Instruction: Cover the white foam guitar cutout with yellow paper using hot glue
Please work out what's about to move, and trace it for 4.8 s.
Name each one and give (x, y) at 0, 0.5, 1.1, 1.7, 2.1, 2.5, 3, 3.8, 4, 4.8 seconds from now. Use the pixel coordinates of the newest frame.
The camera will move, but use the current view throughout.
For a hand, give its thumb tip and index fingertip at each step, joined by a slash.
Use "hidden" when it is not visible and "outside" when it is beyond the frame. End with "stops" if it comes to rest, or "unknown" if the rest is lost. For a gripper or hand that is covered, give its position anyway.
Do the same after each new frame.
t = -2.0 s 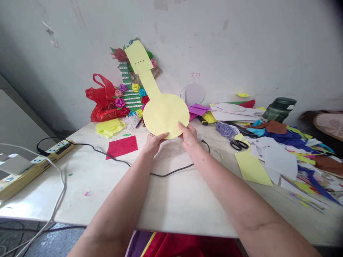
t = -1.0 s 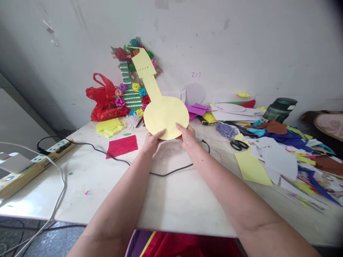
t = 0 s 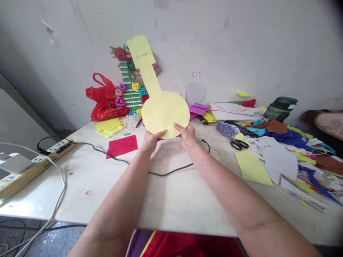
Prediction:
white foam guitar cutout with yellow paper: (163, 110) (163, 107) (163, 103) (163, 103) (163, 104) (163, 104) (162, 105) (164, 105) (169, 106) (155, 114)
left hand: (166, 132)/(162, 123) (167, 133)/(165, 125) (166, 133)/(164, 126) (166, 133)/(165, 126) (164, 129)/(164, 123) (165, 131)/(165, 125) (165, 130)/(162, 125) (162, 128)/(159, 123) (159, 126)/(150, 120) (160, 127)/(155, 118)

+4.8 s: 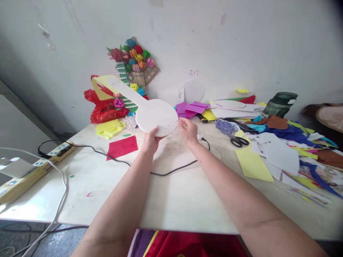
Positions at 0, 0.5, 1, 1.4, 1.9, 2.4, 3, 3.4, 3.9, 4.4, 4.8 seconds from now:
white foam guitar cutout with yellow paper: (153, 114) (160, 110) (162, 107) (156, 108) (167, 117) (174, 132) (171, 136) stops
white hot glue gun: hidden hidden (184, 134) (185, 133) (198, 107) (188, 117) (186, 125) (186, 126) (184, 127) (184, 125) (177, 128)
left hand: (158, 127)/(154, 118) (161, 128)/(159, 121) (163, 128)/(160, 123) (158, 127)/(154, 122) (163, 132)/(163, 129) (168, 141)/(167, 142) (166, 145)/(154, 139) (167, 145)/(161, 135) stops
right hand: (177, 123)/(177, 120) (178, 123)/(180, 122) (182, 125)/(184, 127) (191, 139)/(190, 131) (196, 114)/(201, 113) (182, 125)/(183, 125) (180, 131)/(180, 131) (180, 133)/(181, 132) (181, 135)/(182, 135) (181, 133)/(183, 134) (176, 137)/(181, 134)

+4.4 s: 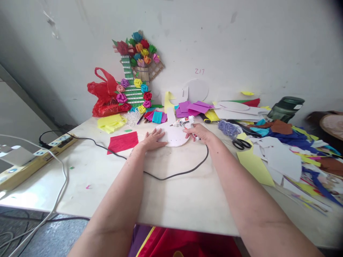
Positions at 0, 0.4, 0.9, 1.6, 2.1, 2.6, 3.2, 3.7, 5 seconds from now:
white hot glue gun: (186, 124) (180, 127) (176, 129) (175, 130) (168, 130) (166, 130) (167, 128) (167, 128) (172, 117)
right hand: (183, 132)/(185, 132) (178, 135)/(183, 133) (175, 139)/(180, 136) (175, 139)/(180, 135) (172, 140)/(178, 134) (171, 140)/(177, 134) (171, 140)/(178, 136) (171, 141)/(179, 135) (173, 131)/(182, 127)

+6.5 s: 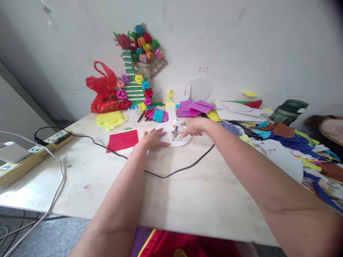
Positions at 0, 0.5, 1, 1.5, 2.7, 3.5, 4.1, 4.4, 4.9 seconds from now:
white hot glue gun: (176, 128) (175, 128) (177, 129) (176, 128) (186, 125) (185, 127) (180, 129) stops
right hand: (179, 139)/(186, 134) (179, 140)/(186, 135) (179, 140)/(187, 137) (179, 140)/(186, 134) (189, 136)/(196, 131) (186, 138)/(192, 132) (186, 139)/(190, 131) (186, 141)/(191, 133) (186, 141)/(192, 134)

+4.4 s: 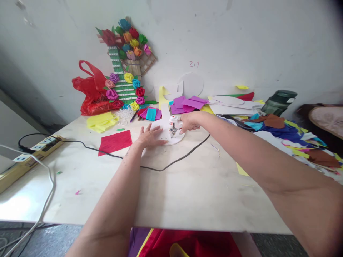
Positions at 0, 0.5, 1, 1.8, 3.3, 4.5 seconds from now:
white hot glue gun: (173, 126) (173, 126) (172, 125) (180, 118) (178, 125) (178, 124)
right hand: (179, 138)/(184, 130) (179, 138)/(185, 131) (176, 136)/(185, 131) (182, 131)/(190, 125) (182, 136)/(189, 129) (184, 137)/(190, 129)

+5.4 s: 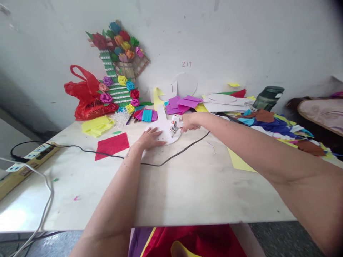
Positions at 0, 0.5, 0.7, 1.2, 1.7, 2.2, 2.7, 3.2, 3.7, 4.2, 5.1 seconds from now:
white foam guitar cutout with yellow paper: (164, 131) (164, 131) (164, 131) (164, 130) (163, 121) (153, 114) (154, 112) (152, 107) (149, 113) (150, 111) (156, 109)
white hot glue gun: (175, 124) (184, 112) (187, 113) (187, 120) (190, 115) (181, 122) (178, 127) hidden hidden hidden hidden
right hand: (180, 137)/(185, 130) (184, 121)/(189, 116) (183, 123)/(184, 122) (181, 128)/(182, 125) (183, 123)/(185, 119) (182, 129)/(183, 123) (179, 130)/(175, 125) (162, 131)/(166, 138) (173, 128)/(173, 129) (175, 130)/(172, 122) (171, 124)/(173, 126)

